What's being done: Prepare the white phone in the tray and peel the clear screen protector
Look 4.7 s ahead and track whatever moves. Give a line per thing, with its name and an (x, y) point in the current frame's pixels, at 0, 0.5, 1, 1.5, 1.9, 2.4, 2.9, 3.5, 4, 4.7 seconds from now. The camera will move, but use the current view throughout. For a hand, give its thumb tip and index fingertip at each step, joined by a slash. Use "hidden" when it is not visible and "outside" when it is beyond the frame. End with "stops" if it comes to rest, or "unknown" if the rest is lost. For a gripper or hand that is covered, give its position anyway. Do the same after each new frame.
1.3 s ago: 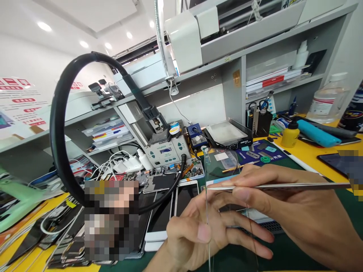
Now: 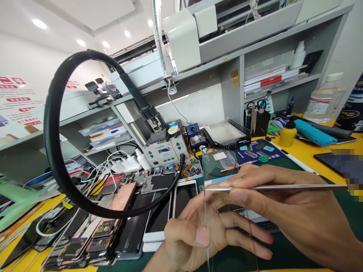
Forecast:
long metal tweezers: (276, 187) (276, 189) (277, 190) (278, 190) (277, 190) (277, 190) (278, 190) (291, 188) (301, 198) (304, 201)
left hand: (210, 246)/(246, 196) (212, 253)/(249, 198) (212, 256)/(251, 198) (211, 251)/(251, 195) (211, 254)/(251, 197) (211, 256)/(251, 196) (215, 261)/(251, 197) (218, 254)/(244, 195) (219, 255)/(248, 201) (219, 264)/(251, 200)
right hand: (232, 194)/(235, 195) (232, 199)/(233, 197) (233, 199)/(235, 198) (235, 200)/(237, 197) (234, 198)/(236, 196) (233, 199)/(235, 198) (233, 197)/(234, 197) (244, 186)/(249, 189) (248, 189)/(257, 199) (249, 192)/(259, 201)

